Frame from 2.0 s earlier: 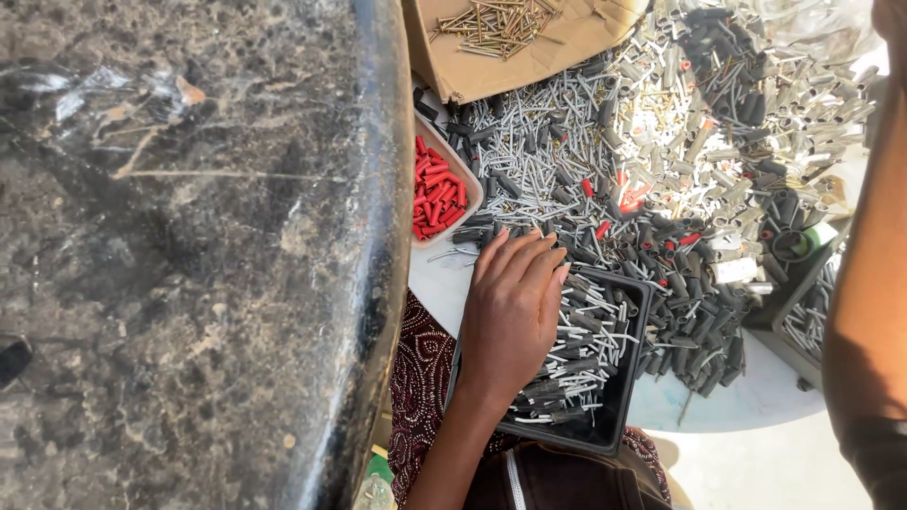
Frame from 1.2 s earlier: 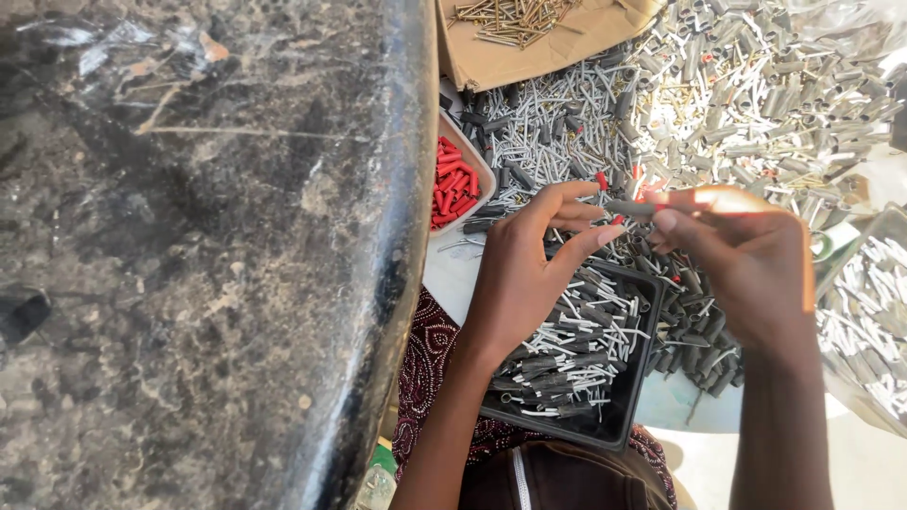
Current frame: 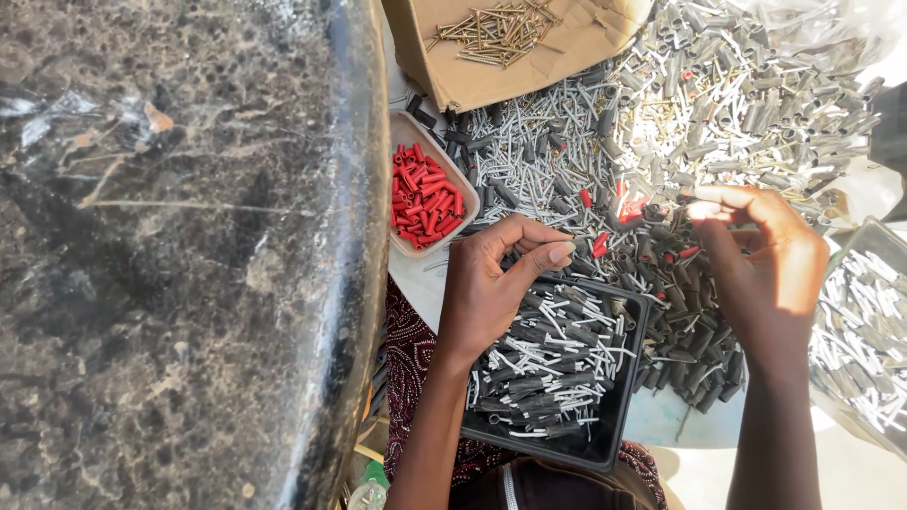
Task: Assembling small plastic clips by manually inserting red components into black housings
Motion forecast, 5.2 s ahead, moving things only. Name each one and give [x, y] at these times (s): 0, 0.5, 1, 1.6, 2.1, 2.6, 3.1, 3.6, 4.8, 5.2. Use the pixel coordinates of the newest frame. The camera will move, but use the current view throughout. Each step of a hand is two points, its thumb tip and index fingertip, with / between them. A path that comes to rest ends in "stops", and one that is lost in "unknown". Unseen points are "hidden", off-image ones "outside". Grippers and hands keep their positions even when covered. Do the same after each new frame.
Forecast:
right hand: [702, 219]/[697, 199] [790, 196]/[792, 183] [793, 83]/[792, 66] [761, 92]/[755, 69] [775, 57]/[761, 57] [749, 111]/[742, 105] [754, 115]/[752, 95] [760, 115]/[765, 132] [704, 161]/[676, 130] [720, 187]/[716, 172]

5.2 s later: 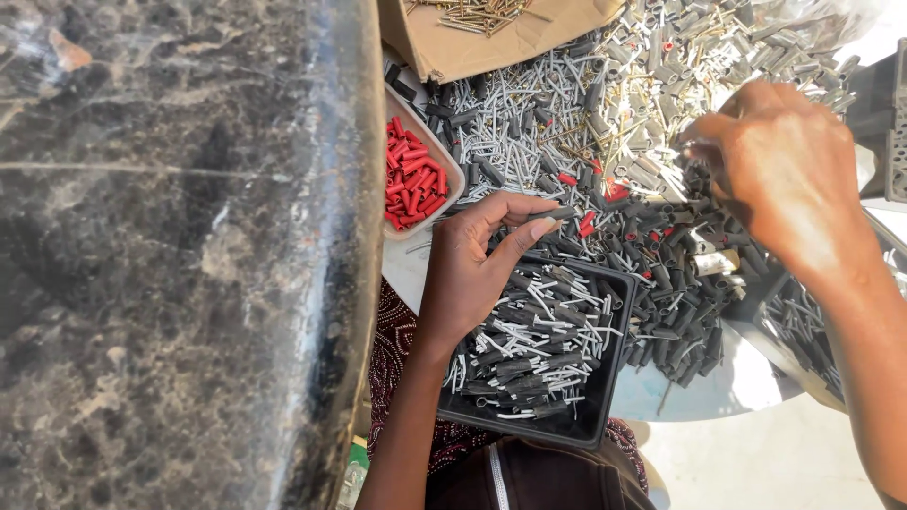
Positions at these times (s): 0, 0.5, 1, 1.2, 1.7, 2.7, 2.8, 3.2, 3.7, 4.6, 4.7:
dark grey plastic housing: [557, 214] [554, 215] [557, 215] [559, 215] [565, 215] [553, 172] [545, 171] [558, 189] stops
left hand: [549, 223]/[556, 208] [547, 224]/[556, 209] [551, 222]/[557, 205] [551, 225]/[562, 208] [551, 221]/[562, 213] [551, 181]/[543, 172] [543, 181]/[533, 173] [555, 193]/[548, 191] [542, 185]/[542, 182] [540, 181]/[536, 189] [544, 183]/[539, 190]
right hand: [709, 161]/[705, 145] [664, 125]/[656, 118] outside/[671, 2] outside [655, 193]/[677, 174] [599, 220]/[602, 187] [614, 213]/[624, 197] [670, 206]/[654, 190] [618, 218]/[617, 192] [709, 170]/[729, 130] [707, 174]/[727, 120]

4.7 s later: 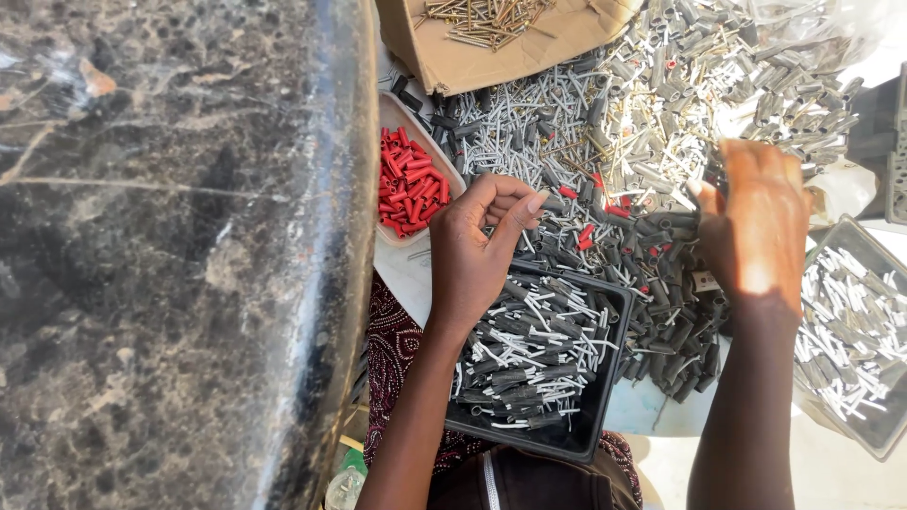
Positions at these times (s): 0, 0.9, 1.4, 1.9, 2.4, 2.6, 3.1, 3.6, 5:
dark grey plastic housing: [551, 203] [549, 206] [542, 204] [539, 205] [541, 202] [541, 202] [543, 201] [551, 212] [505, 190]
short white wire: hidden hidden hidden [568, 224] [570, 221] [578, 218] [583, 216] [581, 216] [538, 187]
left hand: [538, 198]/[534, 205] [533, 199]/[532, 203] [525, 194]/[530, 190] [522, 192]/[531, 191] [531, 196]/[533, 184] [526, 195]/[529, 187] [527, 196]/[529, 192] [539, 204]/[541, 205] [491, 180]/[494, 184]
right hand: [703, 192]/[724, 140] [686, 216]/[695, 207] [633, 213]/[637, 244] [582, 239]/[583, 238] [568, 225]/[571, 224] [574, 221]/[576, 229] [580, 218]/[582, 225] [569, 211]/[573, 217] [537, 229]/[554, 235]

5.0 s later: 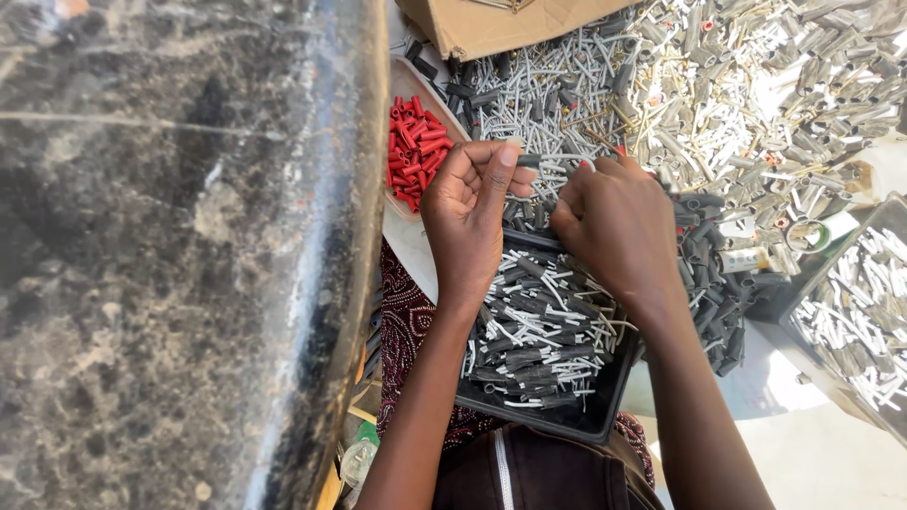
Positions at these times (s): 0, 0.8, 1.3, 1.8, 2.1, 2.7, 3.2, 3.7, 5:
dark grey plastic housing: [526, 160] [548, 175] [560, 192] [645, 193] hidden hidden hidden hidden hidden
dark grey plastic housing: hidden hidden hidden hidden [682, 152] [575, 176] [519, 159] [507, 155] [526, 155]
short white wire: [561, 157] [572, 181] [577, 198] hidden hidden hidden hidden hidden hidden
left hand: [511, 149]/[514, 154] [535, 160]/[540, 162] [553, 168]/[563, 185] [502, 145]/[527, 144] [527, 156]/[537, 151] [582, 191]/[573, 166] [538, 161]/[524, 168] [519, 152]/[514, 158] [544, 160]/[540, 143]
right hand: [557, 204]/[574, 210] [606, 182]/[593, 177] [566, 202]/[570, 184] [669, 181]/[663, 197] [672, 171]/[680, 141] [587, 181]/[585, 173] [583, 191]/[578, 194] [537, 189]/[555, 193] [562, 194]/[563, 204]

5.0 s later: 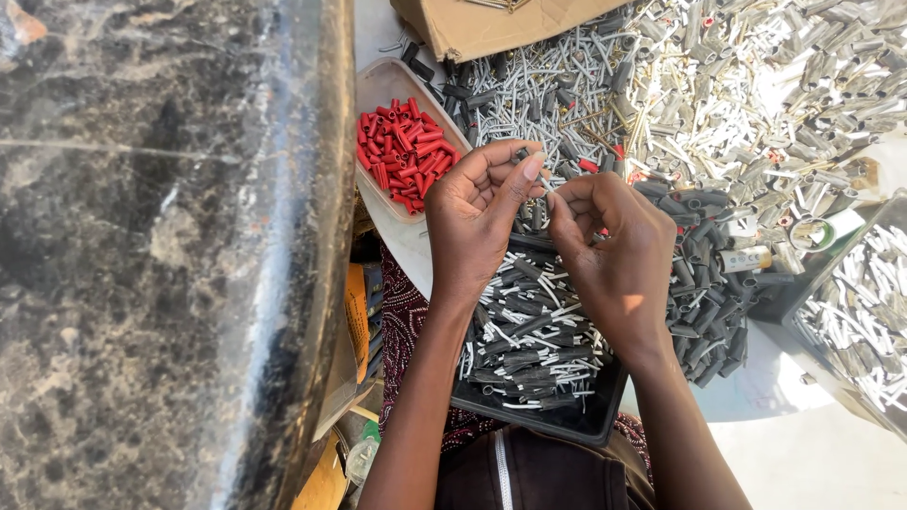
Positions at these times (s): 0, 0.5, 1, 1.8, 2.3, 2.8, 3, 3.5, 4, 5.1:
dark grey plastic housing: [522, 156] [561, 168] [586, 227] [599, 287] [593, 291] [591, 295] [576, 297] [550, 274] [595, 175] [520, 145]
small red plastic insert: hidden [555, 152] [571, 194] [587, 258] [614, 277] [607, 287] [670, 223] [594, 179] [560, 185] [560, 185]
short white wire: [546, 186] [575, 189] [597, 244] [632, 248] [655, 251] [612, 277] [693, 205] [612, 177] hidden hidden
left hand: [539, 161]/[535, 144] [580, 171]/[570, 132] [585, 219]/[591, 186] [597, 278]/[612, 260] [596, 297]/[597, 277] [592, 301]/[590, 295] [580, 301]/[578, 295] [547, 285]/[545, 275] [600, 187]/[591, 169] [535, 152]/[524, 134]
right hand: [558, 195]/[558, 205] [578, 188]/[578, 196] [608, 263]/[608, 259] [605, 306]/[609, 302] [647, 280]/[649, 241] [622, 278]/[612, 288] [692, 209]/[686, 215] [614, 186]/[602, 175] [655, 199]/[668, 190] [699, 148]/[698, 133]

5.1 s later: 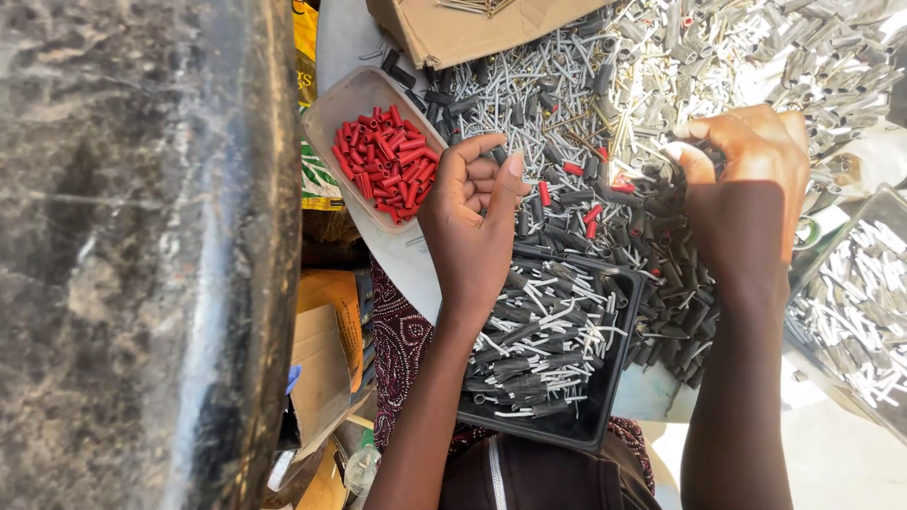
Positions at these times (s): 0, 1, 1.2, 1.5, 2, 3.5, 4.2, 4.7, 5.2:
dark grey plastic housing: [500, 154] [498, 156] [506, 158] [501, 161] [473, 150] stops
left hand: [515, 161]/[504, 143] [505, 165]/[508, 142] [517, 165]/[513, 150] [517, 164]/[505, 152] [493, 153]/[477, 148] [490, 152]/[477, 144] [480, 152]/[476, 140] stops
right hand: [682, 151]/[679, 136] [639, 111]/[652, 139] [629, 8]/[628, 11] [591, 66]/[588, 64] [524, 184]/[538, 157] [530, 186]/[545, 174] [535, 200]/[543, 171] [528, 186]/[544, 185] [531, 190]/[545, 182]

